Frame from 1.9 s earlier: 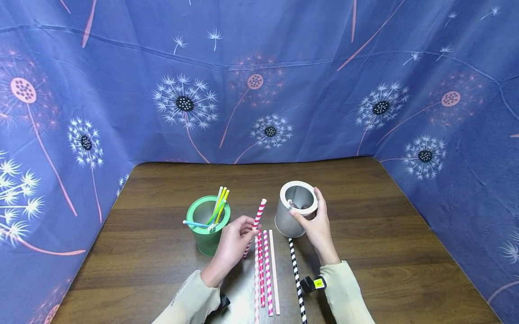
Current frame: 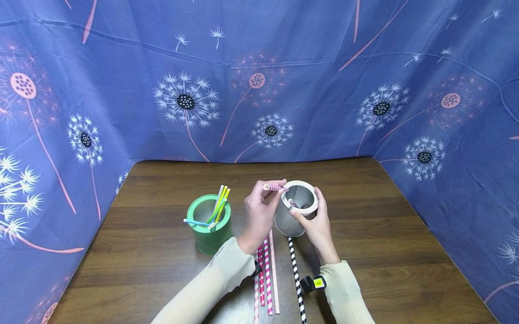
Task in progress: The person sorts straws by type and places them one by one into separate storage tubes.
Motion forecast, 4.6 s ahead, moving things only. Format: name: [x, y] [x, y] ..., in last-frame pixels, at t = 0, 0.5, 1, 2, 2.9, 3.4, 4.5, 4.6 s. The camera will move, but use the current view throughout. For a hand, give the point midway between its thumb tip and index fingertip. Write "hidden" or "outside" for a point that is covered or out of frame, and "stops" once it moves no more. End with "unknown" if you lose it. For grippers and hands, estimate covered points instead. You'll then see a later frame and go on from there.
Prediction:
red and white striped straw: [275, 188] [284, 182] [289, 183] [297, 189] [291, 195] stops
left hand: [287, 189] [294, 183] [299, 186] [305, 188] [306, 183] [297, 193] [272, 223] [271, 226]

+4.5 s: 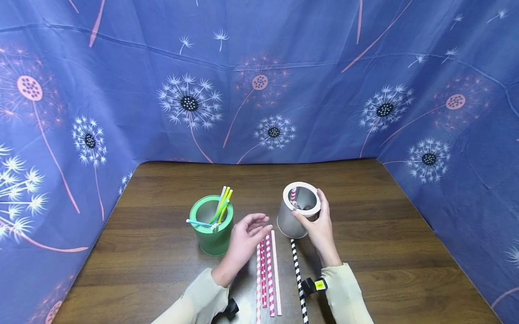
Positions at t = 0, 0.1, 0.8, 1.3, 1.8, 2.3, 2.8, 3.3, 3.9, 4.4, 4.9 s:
pale pink patterned straw: [259, 282] [259, 282] [259, 282] [259, 282] [261, 281] [258, 279] [252, 279] [256, 268] [272, 215] [270, 196] [272, 182]
left hand: [274, 224] [273, 226] [262, 241] [263, 250] [265, 252] [263, 261] [261, 262] [263, 252] [278, 206] [276, 188] [276, 175]

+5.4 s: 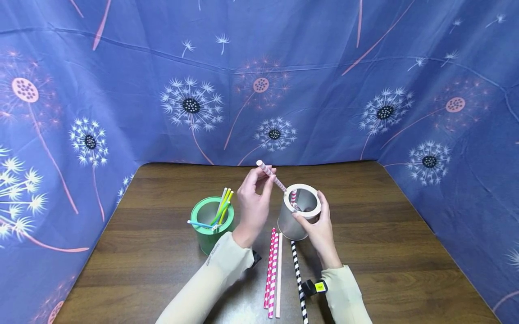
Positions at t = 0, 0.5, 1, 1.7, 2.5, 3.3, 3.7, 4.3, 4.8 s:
pale pink patterned straw: [272, 177] [278, 179] [287, 181] [294, 185] [293, 192] [291, 198] stops
left hand: [278, 172] [283, 175] [293, 176] [303, 179] [304, 181] [303, 176] [296, 189] [289, 214] [284, 229]

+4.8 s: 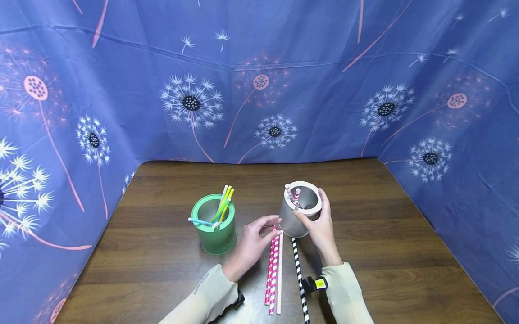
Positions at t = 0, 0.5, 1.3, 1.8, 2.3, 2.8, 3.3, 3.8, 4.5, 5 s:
red polka dot straw: [270, 265] [270, 265] [270, 265] [270, 264] [270, 265] [268, 265] [262, 263] [261, 256] [261, 236] [258, 219]
left hand: [285, 227] [281, 234] [276, 244] [277, 249] [278, 249] [274, 252] [271, 253] [269, 244] [266, 226] [266, 215]

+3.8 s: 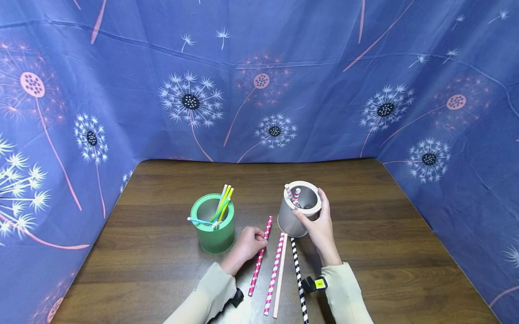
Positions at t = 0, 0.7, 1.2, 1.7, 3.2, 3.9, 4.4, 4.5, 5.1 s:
red polka dot straw: [260, 256] [261, 236] [258, 219] [262, 198] [277, 178] [297, 174] [294, 184] [294, 191] [293, 191]
left hand: [268, 244] [266, 225] [266, 214] [273, 196] [289, 176] [309, 172] [310, 176] stops

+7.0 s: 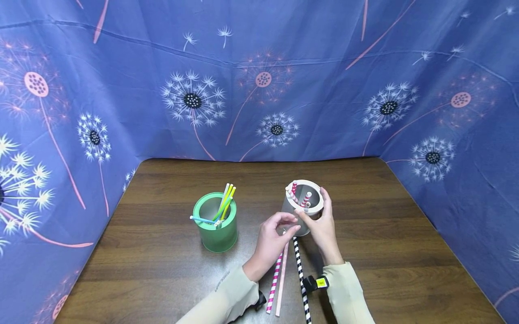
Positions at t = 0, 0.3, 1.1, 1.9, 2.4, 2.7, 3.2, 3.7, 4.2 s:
pink and white striped straw: [277, 273] [277, 273] [277, 273] [277, 272] [276, 274] [275, 272] [274, 261] [272, 250] [273, 231]
left hand: [303, 224] [301, 228] [294, 238] [287, 252] [288, 256] [287, 254] [286, 242] [283, 229] [282, 214]

